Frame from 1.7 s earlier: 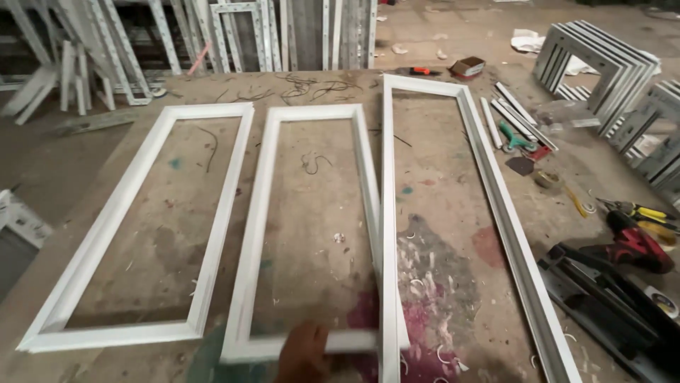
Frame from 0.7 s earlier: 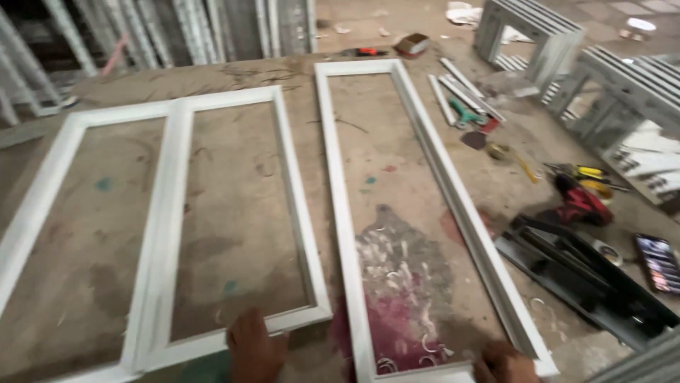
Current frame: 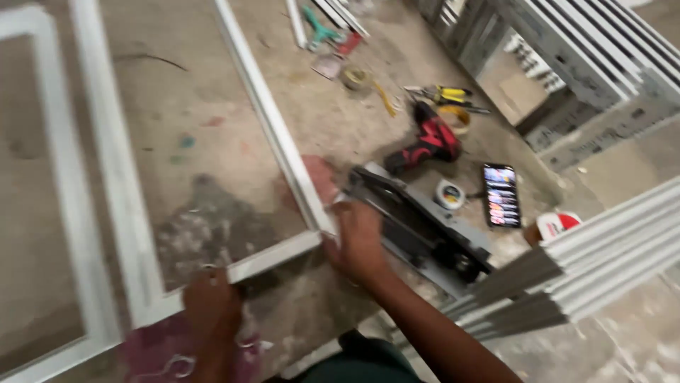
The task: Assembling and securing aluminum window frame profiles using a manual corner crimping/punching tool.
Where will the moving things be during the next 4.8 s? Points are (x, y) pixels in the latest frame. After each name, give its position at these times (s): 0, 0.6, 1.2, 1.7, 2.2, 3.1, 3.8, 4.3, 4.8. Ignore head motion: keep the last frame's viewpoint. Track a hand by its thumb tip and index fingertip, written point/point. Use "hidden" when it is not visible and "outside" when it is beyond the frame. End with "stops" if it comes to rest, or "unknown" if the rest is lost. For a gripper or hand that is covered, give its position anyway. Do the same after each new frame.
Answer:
long white window frame: (186, 128) (179, 130) (160, 113) (177, 104) (177, 104) (177, 104) (177, 104) (177, 104) (179, 115)
metal corner tool with black lever: (416, 229) (406, 218) (349, 201) (94, 332) outside outside outside outside (8, 334)
left hand: (242, 283)/(227, 274) (241, 277)/(227, 272) (213, 296)/(174, 287) outside outside outside outside outside outside
right hand: (324, 239)/(332, 215) (394, 207)/(406, 208) (361, 219)/(364, 214) (58, 329)/(74, 328) outside outside outside outside/(18, 359) (176, 292)/(171, 264)

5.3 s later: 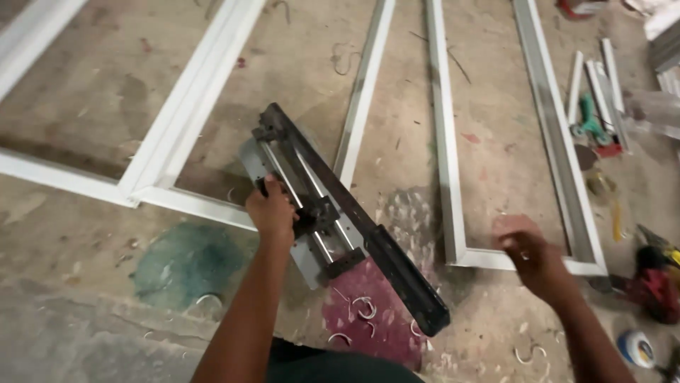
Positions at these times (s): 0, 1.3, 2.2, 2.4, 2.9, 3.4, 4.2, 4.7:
long white window frame: (505, 122) (490, 110) stops
metal corner tool with black lever: (308, 202) (281, 183) (318, 192) (333, 194) (328, 208) (330, 208) (299, 184) (317, 201)
left hand: (269, 175)/(281, 187) (266, 169)/(273, 182) (291, 182)/(286, 186) (337, 241)/(298, 218) (363, 250)/(294, 229) (359, 247)/(296, 239) (355, 247)/(289, 230) (346, 248)/(281, 238)
right hand: (504, 243)/(500, 239) (420, 293)/(426, 247) (357, 302)/(360, 303) (362, 294)/(367, 302) (415, 271)/(395, 230) (434, 185)/(417, 178) (423, 249)/(409, 215) (466, 292)/(468, 282)

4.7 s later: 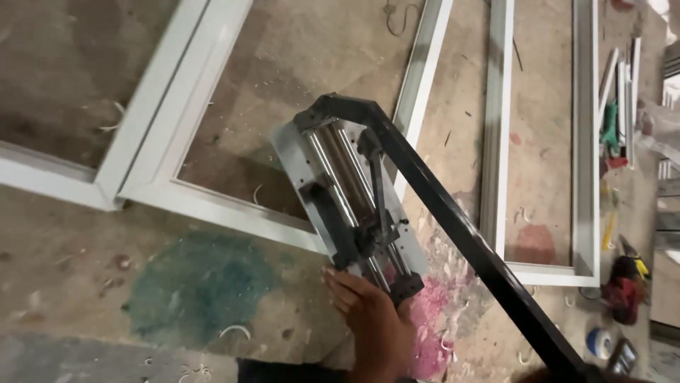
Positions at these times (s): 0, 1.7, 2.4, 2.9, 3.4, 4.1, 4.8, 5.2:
long white window frame: (542, 128) (542, 128) (542, 128) (542, 128) (567, 179) (528, 172) (556, 208) (556, 208)
metal corner tool with black lever: (354, 207) (362, 213) (382, 249) (471, 376) outside outside (556, 330) (546, 328)
left hand: (410, 300)/(333, 268) (410, 315)/(348, 256) (369, 348)/(332, 269) (394, 309)/(395, 289) (543, 358)/(542, 336) (456, 342)/(463, 300) (490, 358)/(498, 311) (539, 303)/(538, 307)
right hand: (483, 337)/(481, 324) (435, 375)/(441, 377) (391, 242)/(391, 250) outside outside outside (591, 317)/(562, 325) outside

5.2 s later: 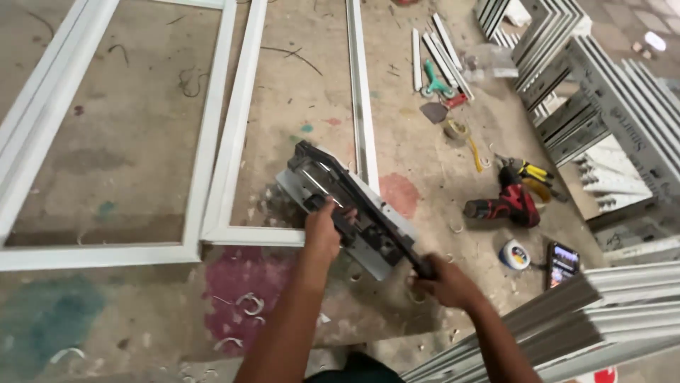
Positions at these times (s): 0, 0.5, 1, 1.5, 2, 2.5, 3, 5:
short white window frame: (127, 122) (127, 122) (127, 122) (127, 122) (127, 122) (127, 122) (127, 122) (84, 99)
metal corner tool with black lever: (345, 213) (389, 224) (387, 212) (374, 199) (374, 197) (352, 193) (352, 200) hidden
left hand: (328, 198)/(336, 202) (326, 193)/(341, 206) (329, 196)/(344, 203) (330, 197)/(342, 203) (332, 195)/(345, 202) (330, 190)/(343, 195) (333, 185)/(345, 188) (35, 244)/(30, 218)
right hand: (409, 278)/(419, 266) (531, 182)/(521, 164) (523, 213)/(524, 203) (520, 194)/(521, 185) (514, 213)/(519, 203) unknown

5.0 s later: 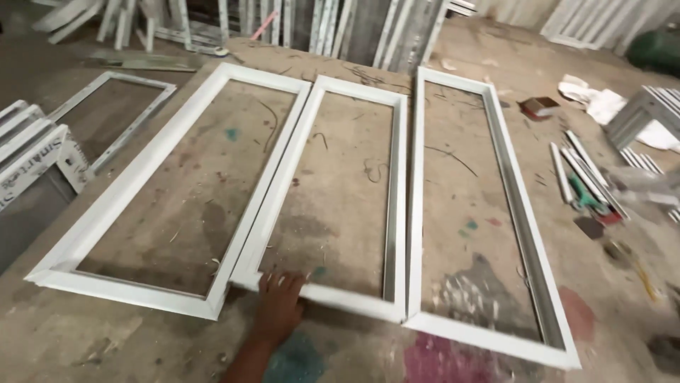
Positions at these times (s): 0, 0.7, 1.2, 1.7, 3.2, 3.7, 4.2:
short white window frame: (338, 186) (371, 194) stops
wide-profile white window frame: (181, 176) (201, 177) (176, 182) (181, 189) stops
metal corner tool with black lever: hidden hidden (214, 326) (172, 285) (191, 274) (213, 299) (180, 297)
left hand: (305, 303)/(306, 280) (187, 297)/(183, 291) (110, 319)/(84, 300) (159, 275)/(171, 287) (138, 256)/(160, 269) (137, 260)/(159, 271) (138, 293)/(168, 303)

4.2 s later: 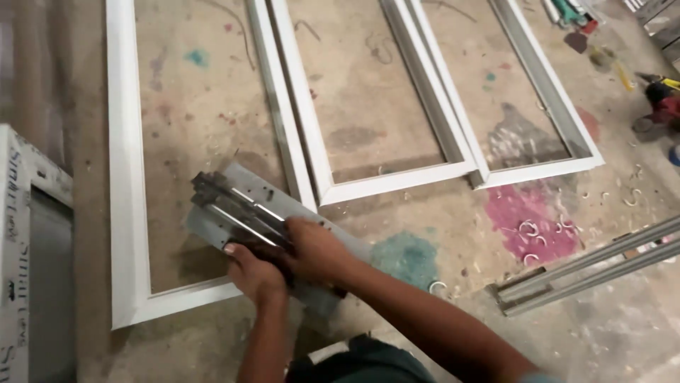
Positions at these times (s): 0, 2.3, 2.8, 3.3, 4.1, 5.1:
long white window frame: (494, 74) (608, 54) (606, 59) (620, 38) stops
metal corner tool with black lever: (271, 234) (648, 342) (620, 211) (605, 202) outside (635, 174)
left hand: (225, 249)/(252, 246) (590, 209)/(597, 190) (586, 188)/(582, 163) (588, 169)/(582, 184) (623, 167)/(614, 182) (627, 158)/(610, 169)
right hand: (273, 257)/(288, 232) (660, 359)/(659, 354) (638, 199)/(619, 219) (606, 270)/(621, 277) outside (669, 253)/outside

